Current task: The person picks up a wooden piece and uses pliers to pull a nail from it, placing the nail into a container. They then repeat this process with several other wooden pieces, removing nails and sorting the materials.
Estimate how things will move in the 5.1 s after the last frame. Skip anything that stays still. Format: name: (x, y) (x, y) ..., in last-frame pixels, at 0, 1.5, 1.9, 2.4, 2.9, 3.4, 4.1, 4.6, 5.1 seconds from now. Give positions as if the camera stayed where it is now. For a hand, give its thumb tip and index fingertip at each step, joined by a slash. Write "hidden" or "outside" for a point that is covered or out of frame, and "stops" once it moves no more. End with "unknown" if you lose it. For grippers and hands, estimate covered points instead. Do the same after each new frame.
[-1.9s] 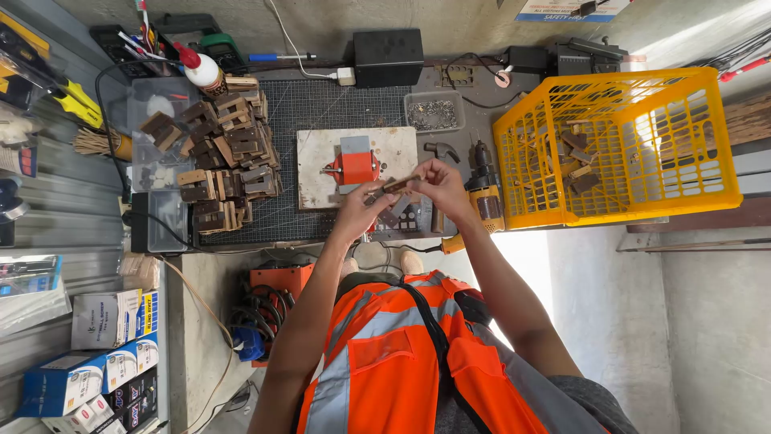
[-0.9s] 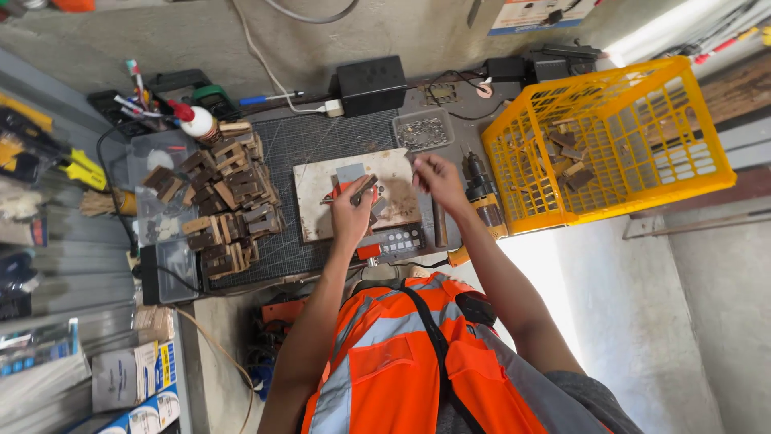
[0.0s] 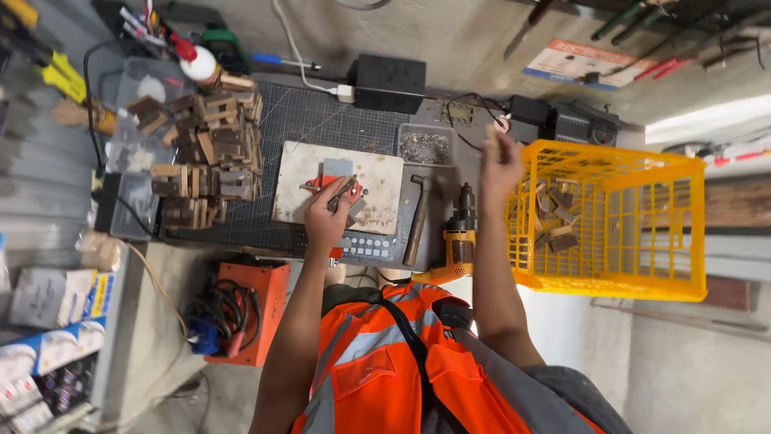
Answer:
long dark wooden piece: (342, 193) (373, 191) (382, 190) (380, 186) (387, 197) (383, 201) (366, 194) (354, 189) (354, 199)
short dark wooden piece: hidden hidden hidden (366, 165) (372, 179) (360, 180) (342, 181) (317, 178) (324, 183)
left hand: (344, 195)/(343, 177) (381, 215)/(384, 182) (390, 210)/(389, 179) (374, 178)/(375, 163) (379, 197)/(380, 179) (372, 209)/(380, 193) (355, 193)/(351, 182) (331, 175)/(333, 172) (341, 184)/(338, 177)
right hand: (487, 143)/(496, 133) (387, 205)/(397, 196) (407, 188)/(414, 187) (536, 198)/(544, 193) (403, 198)/(399, 190) (406, 180)/(388, 182) (383, 190)/(382, 163) (367, 188)/(364, 190) (345, 204)/(352, 205)

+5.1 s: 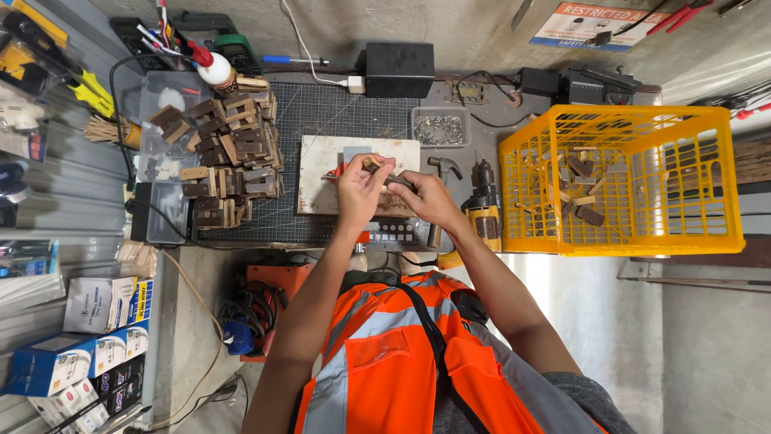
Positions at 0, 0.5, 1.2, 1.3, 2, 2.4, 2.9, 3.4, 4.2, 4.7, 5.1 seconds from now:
long dark wooden piece: (400, 182) (423, 186) (509, 207) (509, 198) (456, 184) (455, 190) (457, 193) (499, 201) hidden hidden hidden
short dark wooden piece: (371, 169) (388, 169) hidden hidden hidden hidden hidden hidden hidden hidden hidden
nailed dark and light wooden piece: (216, 212) (216, 212) hidden hidden hidden hidden hidden hidden (218, 167) (202, 172) (412, 195)
left hand: (388, 168)/(384, 161) (385, 151)/(385, 152) (533, 146)/(530, 127) (493, 176)/(493, 166) (437, 171)/(451, 167) (440, 178)/(450, 173) (440, 187)/(445, 181) (424, 173)/(425, 163) (245, 181)/(211, 169) (230, 182)/(188, 172) (400, 216)/(412, 175)
right hand: (392, 188)/(397, 190) (415, 192)/(414, 185) (505, 208)/(506, 195) (502, 198)/(508, 184) (454, 189)/(460, 168) (452, 194)/(462, 177) (454, 197)/(470, 178) (488, 201)/(496, 188) (482, 206)/(500, 189) (452, 201)/(457, 187) (419, 205)/(418, 203)

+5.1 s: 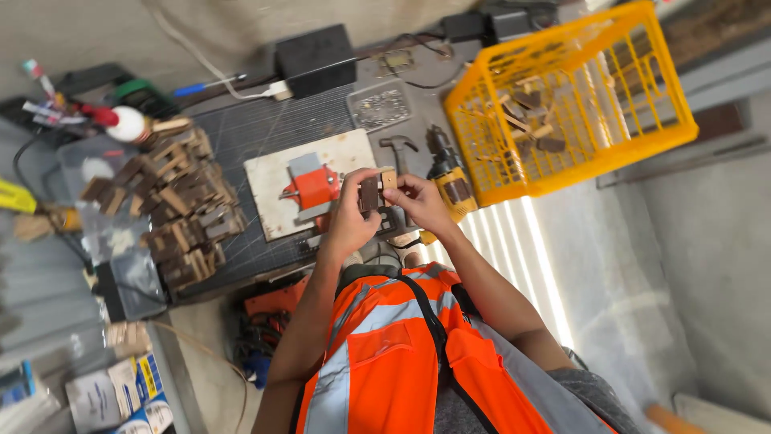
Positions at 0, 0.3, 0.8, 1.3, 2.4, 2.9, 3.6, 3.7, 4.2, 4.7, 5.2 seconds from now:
nailed dark and light wooden piece: (376, 189) (385, 186) (385, 184) (384, 183) (341, 196) (344, 193) (344, 193) (344, 192) (344, 190) (356, 183) (337, 188)
small light wooden strip: hidden hidden hidden hidden hidden (376, 71) (374, 68) (374, 74) (434, 47) hidden hidden
left hand: (373, 212)/(369, 168) (386, 188)/(385, 172) (387, 188)/(382, 172) (387, 186)/(378, 173) (350, 197)/(339, 184) (354, 192)/(342, 181) (354, 194)/(341, 181) (353, 194)/(341, 182) (354, 193)/(341, 180) (367, 183)/(347, 161) (346, 186)/(328, 169)
right hand: (388, 193)/(386, 191) (395, 200)/(392, 195) (391, 197)/(394, 190) (392, 194)/(402, 187) (406, 77)/(406, 73) (381, 79)/(382, 69) (372, 78)/(377, 64) (371, 84)/(375, 64) (428, 61)/(436, 48) (422, 149)/(422, 144) (402, 157)/(401, 152)

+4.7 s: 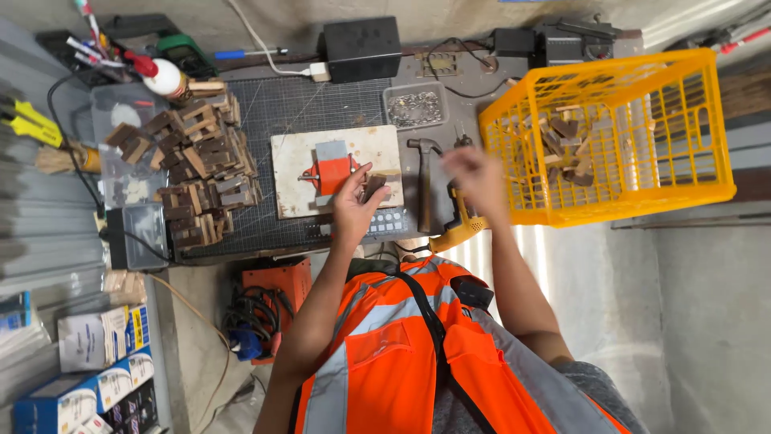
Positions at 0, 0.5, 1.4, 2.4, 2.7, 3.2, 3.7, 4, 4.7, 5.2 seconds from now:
green-handled pliers: outside outside outside outside (493, 109) (463, 143) (465, 156) (456, 167) (396, 204) (397, 201)
nailed dark and light wooden piece: (375, 186) (356, 186) (359, 177) (358, 182) (360, 182) (359, 183) (362, 187) (358, 189) (363, 178) (370, 175)
left hand: (386, 188)/(371, 162) (364, 186)/(351, 166) (366, 178)/(351, 159) (364, 182)/(351, 163) (367, 182)/(354, 163) (366, 182)/(353, 163) (372, 186)/(357, 166) (371, 189)/(356, 168) (375, 184)/(350, 163) (382, 179)/(360, 161)
right hand: (448, 167)/(449, 162) (425, 169)/(425, 164) outside outside (501, 122)/(471, 105) (455, 159)/(446, 140) (458, 188)/(458, 134) (445, 189)/(443, 158) (400, 228)/(403, 199) (398, 225)/(402, 198)

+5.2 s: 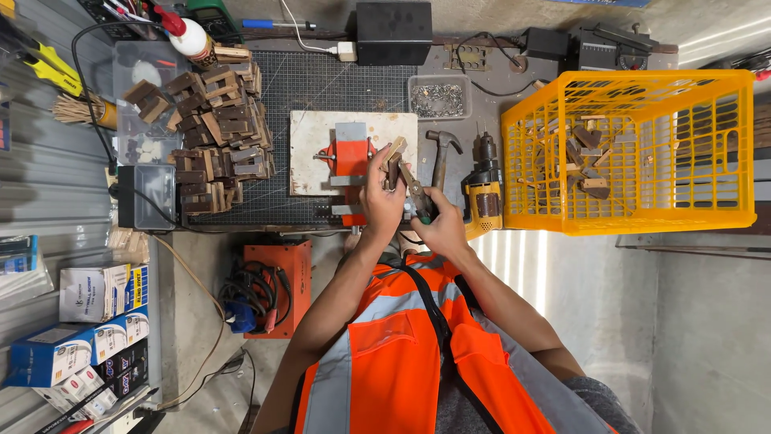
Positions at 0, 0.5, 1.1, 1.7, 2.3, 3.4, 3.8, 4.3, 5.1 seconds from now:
green-handled pliers: (417, 194) (451, 169) (466, 118) (426, 187) (472, 185) (424, 183) (429, 171) (573, 147) (528, 182)
nailed dark and light wooden piece: (394, 164) (382, 159) (387, 160) (391, 157) (381, 155) (392, 152) (395, 139) (390, 125) (443, 83)
left hand: (406, 169)/(386, 148) (394, 164)/(376, 143) (398, 165)/(387, 143) (397, 168)/(392, 141) (382, 154)/(387, 146) (396, 147)/(394, 146) (401, 134)/(397, 140) (398, 122)/(392, 119) (442, 94)/(450, 76)
right hand: (414, 218)/(422, 192) (445, 195)/(460, 167) (458, 131)/(481, 96) (425, 206)/(415, 173) (466, 208)/(464, 175) (417, 208)/(435, 166) (423, 196)/(441, 160) (579, 161)/(559, 122) (525, 194)/(517, 158)

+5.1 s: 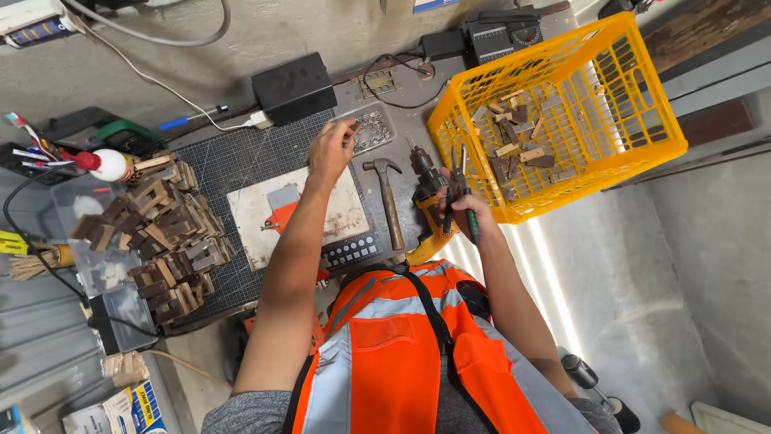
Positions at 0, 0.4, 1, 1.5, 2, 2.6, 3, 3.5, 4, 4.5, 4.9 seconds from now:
green-handled pliers: (459, 193) (407, 159) (380, 120) (373, 126) (386, 112) (385, 99) (343, 161) (337, 190) (331, 220) (342, 216) (356, 218)
clear plastic container of nails: (370, 128) (370, 128) (370, 128) (370, 128) (370, 128) (355, 122) (337, 200) (305, 240) stops
nailed dark and light wooden piece: (349, 130) (349, 130) (343, 133) (341, 120) (314, 143) (288, 174) (271, 209) (293, 224) (300, 224) stops
left hand: (353, 140)/(352, 123) (350, 135)/(344, 130) (350, 132)/(346, 126) (345, 121)/(340, 111) (323, 149)/(310, 149) (298, 184)/(291, 183) (283, 214)/(277, 213) (303, 228)/(286, 214) (312, 226)/(292, 217) stops
right hand: (459, 206)/(443, 172) (406, 181)/(417, 145) (379, 141)/(387, 112) (375, 135)/(381, 110) (389, 128)/(399, 115) (376, 113)/(385, 100) (360, 172)/(348, 149) (340, 206)/(333, 174) (341, 234)/(333, 200) (350, 236)/(348, 199) (349, 238)/(349, 206)

